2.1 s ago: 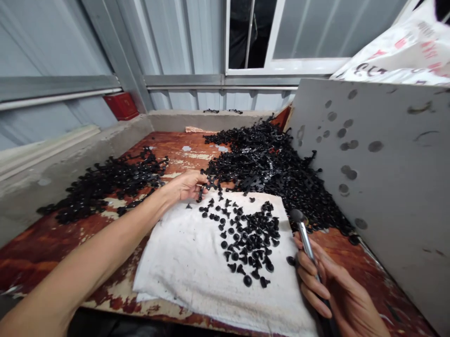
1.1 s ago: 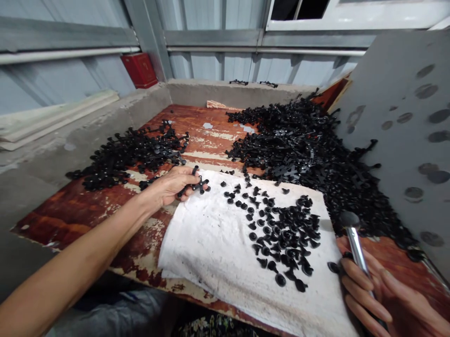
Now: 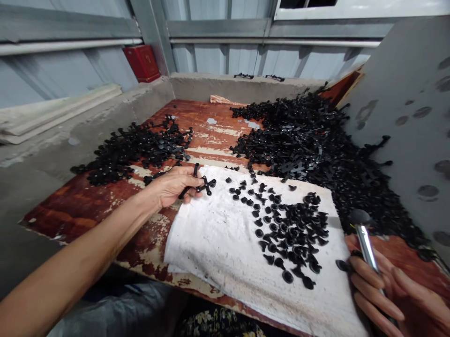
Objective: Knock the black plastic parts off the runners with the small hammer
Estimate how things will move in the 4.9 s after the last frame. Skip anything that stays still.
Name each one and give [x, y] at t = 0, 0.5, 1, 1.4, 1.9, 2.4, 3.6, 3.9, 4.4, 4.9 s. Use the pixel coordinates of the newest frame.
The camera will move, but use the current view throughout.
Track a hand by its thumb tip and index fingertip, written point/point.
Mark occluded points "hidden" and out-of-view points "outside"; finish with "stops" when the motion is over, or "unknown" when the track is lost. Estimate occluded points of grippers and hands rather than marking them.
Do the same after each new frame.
small hammer with yellow tip and black handle: [375, 274] [374, 273] [373, 272] [374, 271] [373, 272] hidden [235, 187] [271, 201] [298, 224] [295, 221]
black plastic runner with round knobs: [200, 185] [200, 182] [201, 182] [200, 182] [201, 182] [203, 181] [201, 182] [209, 175] [222, 170] [223, 170]
left hand: [206, 185]/[201, 178] [205, 183]/[199, 177] [203, 183]/[197, 178] [204, 184]/[197, 178] [202, 183]/[199, 178] [202, 182]/[198, 175] [201, 184]/[198, 178] [211, 179]/[207, 173] [221, 170]/[219, 165] [222, 171]/[219, 165]

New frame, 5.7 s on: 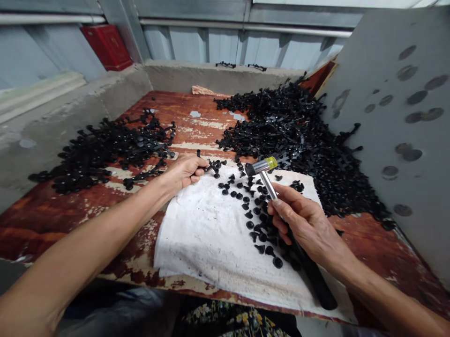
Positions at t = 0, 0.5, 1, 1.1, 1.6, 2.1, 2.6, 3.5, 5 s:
small hammer with yellow tip and black handle: [281, 211] [274, 208] [242, 184] [243, 183] [241, 183] [242, 184] [286, 219] [291, 227] [282, 219]
black plastic runner with round knobs: [210, 166] [211, 167] [209, 165] [208, 165] [207, 166] [208, 167] [206, 204] [212, 201] [209, 199]
left hand: [209, 166]/[204, 162] [209, 166]/[205, 163] [209, 166]/[205, 162] [210, 166]/[205, 162] [209, 166]/[203, 162] [209, 164]/[205, 162] [216, 194]/[201, 202] [218, 189]/[205, 198] [213, 187]/[202, 193]
right hand: [270, 199]/[263, 188] [265, 200]/[254, 184] [250, 192]/[232, 167] [250, 190]/[232, 164] [251, 190]/[231, 162] [249, 190]/[229, 165] [280, 212]/[266, 187] [285, 219]/[273, 197] [276, 215]/[261, 190]

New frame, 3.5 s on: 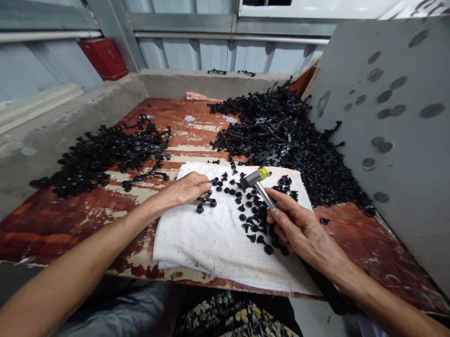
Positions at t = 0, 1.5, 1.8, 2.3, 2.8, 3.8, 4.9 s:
small hammer with yellow tip and black handle: [278, 215] [270, 209] [245, 188] [245, 182] [246, 190] [250, 211] [274, 258]
black plastic runner with round knobs: [206, 197] [203, 195] [203, 193] [204, 194] [203, 194] [211, 208] [218, 198]
left hand: [212, 186]/[200, 194] [207, 185]/[197, 190] [206, 187]/[197, 189] [206, 186]/[196, 189] [207, 186]/[197, 191] [208, 200]/[197, 200] [219, 189]/[206, 200]
right hand: [272, 209]/[262, 190] [263, 205]/[250, 184] [248, 195]/[230, 170] [248, 193]/[229, 164] unknown

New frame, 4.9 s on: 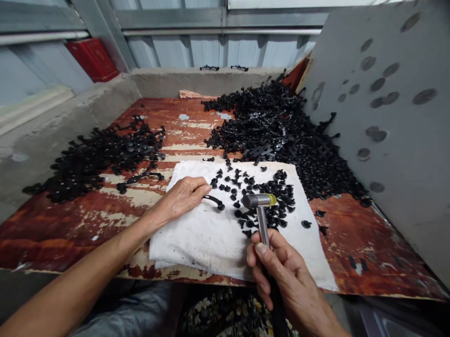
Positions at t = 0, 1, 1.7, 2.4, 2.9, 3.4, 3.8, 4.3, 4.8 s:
small hammer with yellow tip and black handle: [267, 253] [262, 211] [240, 192] [240, 194] [245, 191] [340, 211] [343, 208] [348, 207] [353, 211]
left hand: [212, 186]/[200, 198] [211, 188]/[198, 197] [210, 188]/[198, 197] [210, 189]/[198, 199] [207, 185]/[197, 196] [201, 174]/[213, 172] [204, 182]/[214, 181] [261, 153]/[261, 146] [239, 139]/[237, 131]
right hand: [255, 240]/[250, 244] [261, 217]/[245, 194] [251, 201]/[229, 171] [245, 200]/[226, 172] [248, 197]/[227, 179] [332, 188]/[330, 178] [340, 191]/[332, 185] [346, 189]/[335, 187] [353, 193]/[341, 193]

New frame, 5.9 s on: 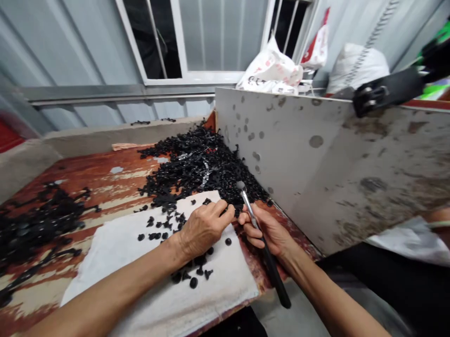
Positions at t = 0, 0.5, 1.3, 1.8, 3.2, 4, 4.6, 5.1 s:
small hammer with yellow tip and black handle: [257, 229] [267, 226] [261, 229] [252, 232] [249, 233] [166, 241] [155, 239] [167, 238]
black plastic runner with round knobs: [234, 214] [246, 222] [242, 221] [115, 240] [126, 241] [123, 238] [124, 239] [121, 242]
left hand: [221, 214]/[231, 211] [240, 225]/[241, 222] [252, 223]/[240, 221] [131, 235]/[117, 242] [129, 241]/[120, 243] [126, 243]/[117, 244] [127, 244]/[120, 246] [129, 242]/[113, 243]
right hand: [252, 206]/[245, 211] [255, 208]/[258, 209] [247, 220]/[250, 217] [242, 220]/[244, 221] [239, 219]/[242, 219] [171, 244]/[149, 230] [168, 244]/[138, 230] [175, 242]/[152, 224]

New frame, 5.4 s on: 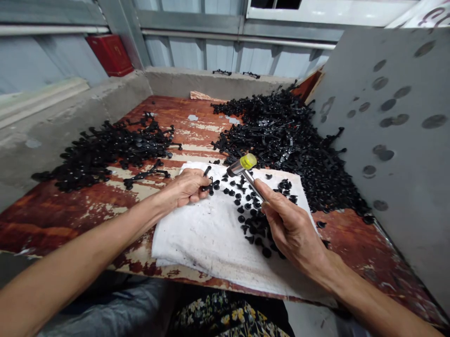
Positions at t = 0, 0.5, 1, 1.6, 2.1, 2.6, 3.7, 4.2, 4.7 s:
small hammer with yellow tip and black handle: [266, 201] [264, 201] [257, 202] [248, 193] [254, 185] [244, 194] [255, 211] [249, 202] [246, 204]
black plastic runner with round knobs: [209, 181] [209, 181] [210, 182] [210, 184] [210, 185] [209, 185] [207, 195] [213, 201] [219, 214]
left hand: [210, 183]/[207, 182] [209, 183]/[205, 181] [212, 185]/[207, 183] [210, 188]/[207, 185] [210, 187]/[205, 184] [212, 188]/[205, 184] [214, 191]/[208, 188] [216, 196]/[215, 196] [231, 210]/[223, 206]
right hand: [268, 207]/[254, 181] [266, 207]/[253, 181] [263, 207]/[246, 184] [256, 202]/[237, 178] [258, 198]/[242, 170] [256, 204]/[234, 179] [238, 199]/[243, 204] [233, 197]/[234, 195] [229, 207]/[230, 200]

